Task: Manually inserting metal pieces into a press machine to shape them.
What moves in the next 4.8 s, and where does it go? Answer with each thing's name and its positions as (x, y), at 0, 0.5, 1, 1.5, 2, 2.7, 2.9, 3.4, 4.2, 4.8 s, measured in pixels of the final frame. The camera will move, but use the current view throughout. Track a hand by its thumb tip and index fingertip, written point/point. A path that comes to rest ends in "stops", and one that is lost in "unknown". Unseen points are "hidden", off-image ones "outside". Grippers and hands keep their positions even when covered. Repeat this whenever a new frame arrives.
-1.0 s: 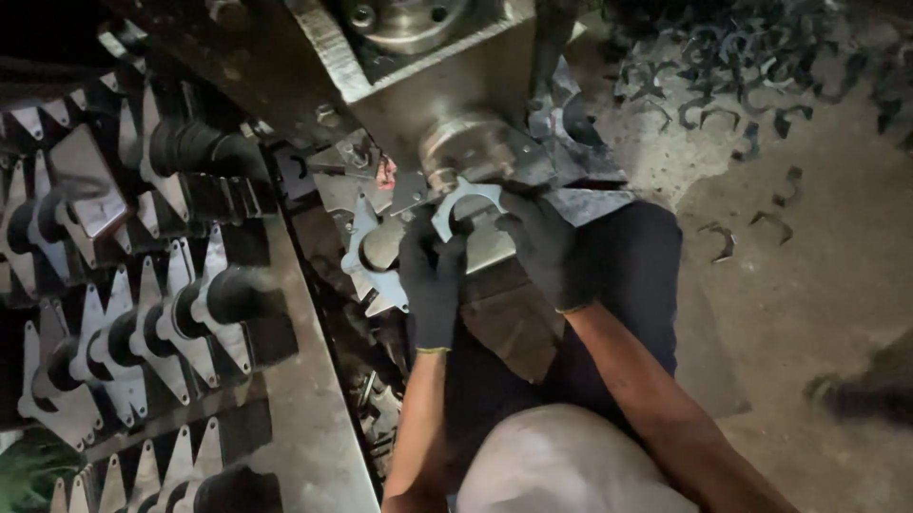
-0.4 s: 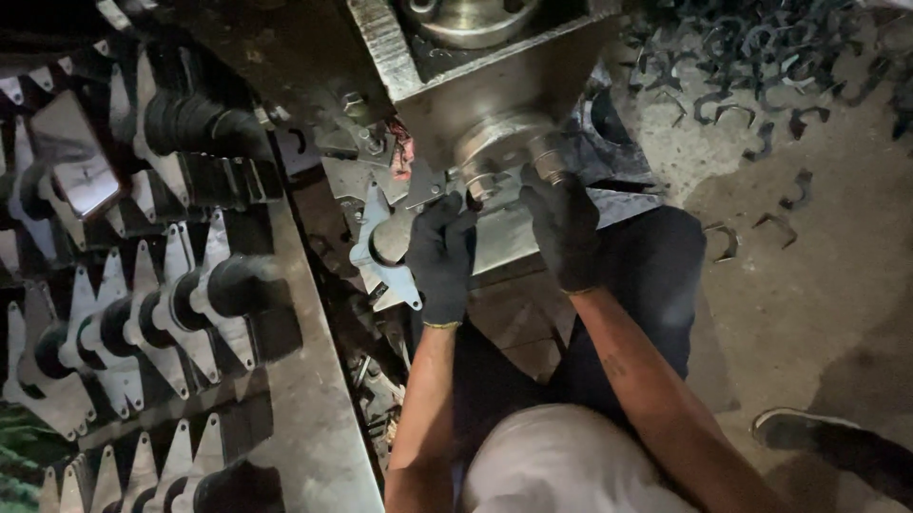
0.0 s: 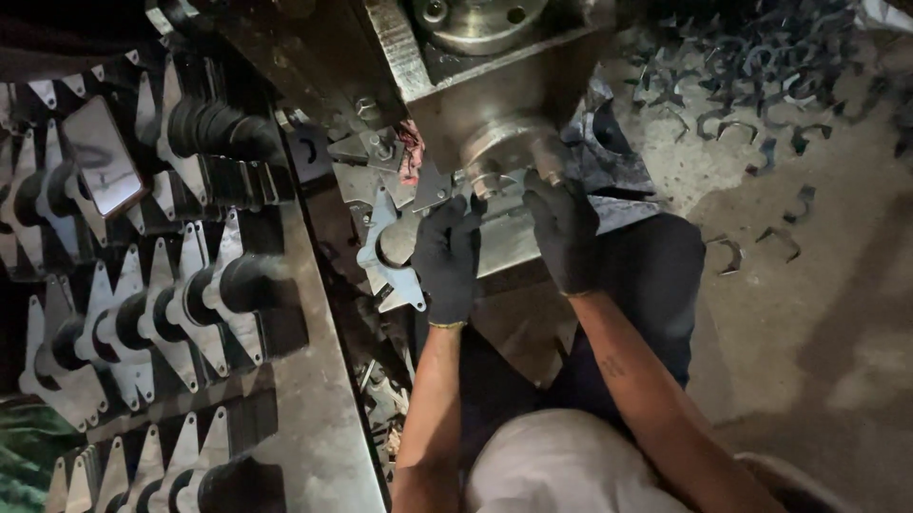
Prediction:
flat curved metal bracket plate: (499, 185) (499, 192) (589, 151) hidden hidden hidden hidden hidden hidden hidden
flat curved metal bracket plate: (369, 252) (369, 245) (374, 247) (444, 240) (441, 236) (465, 226) (479, 222) (492, 204) (497, 177) (486, 183)
left hand: (464, 225)/(461, 215) (424, 243)/(409, 224) (366, 253)/(354, 268) (446, 246)/(455, 255) (444, 269)/(450, 269) (474, 276)/(444, 254) (469, 241)/(457, 207) (470, 238)/(473, 218) (471, 243)/(476, 228) (467, 239)/(472, 232)
right hand: (528, 198)/(532, 181) (518, 197)/(527, 181) (597, 184)/(582, 176) (484, 272)/(480, 256) (475, 251)/(476, 253) (511, 234)/(486, 255) (502, 238)/(495, 231) (486, 240)/(481, 234) (483, 224)/(476, 187) (489, 203)/(503, 164)

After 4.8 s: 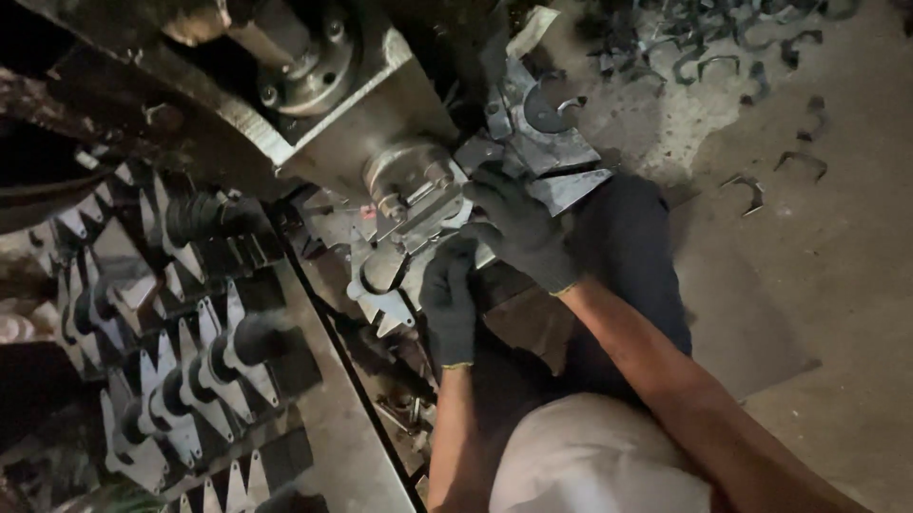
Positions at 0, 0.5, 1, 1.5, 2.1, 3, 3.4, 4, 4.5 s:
flat curved metal bracket plate: (461, 208) (451, 203) (453, 216) hidden hidden (449, 226) (451, 216) (446, 226) (444, 226)
left hand: (457, 265)/(461, 257) (466, 283)/(470, 269) (485, 298)/(486, 292) (520, 302)/(513, 279) (513, 334)/(487, 291) (439, 257)/(428, 254) (440, 268)/(436, 259) stops
right hand: (467, 228)/(471, 188) (470, 228)/(459, 212) (468, 226)/(468, 219) (357, 375)/(364, 377) (448, 324)/(460, 330) (501, 246)/(496, 220) (506, 234)/(496, 219) (504, 227)/(499, 208) (502, 228)/(499, 213)

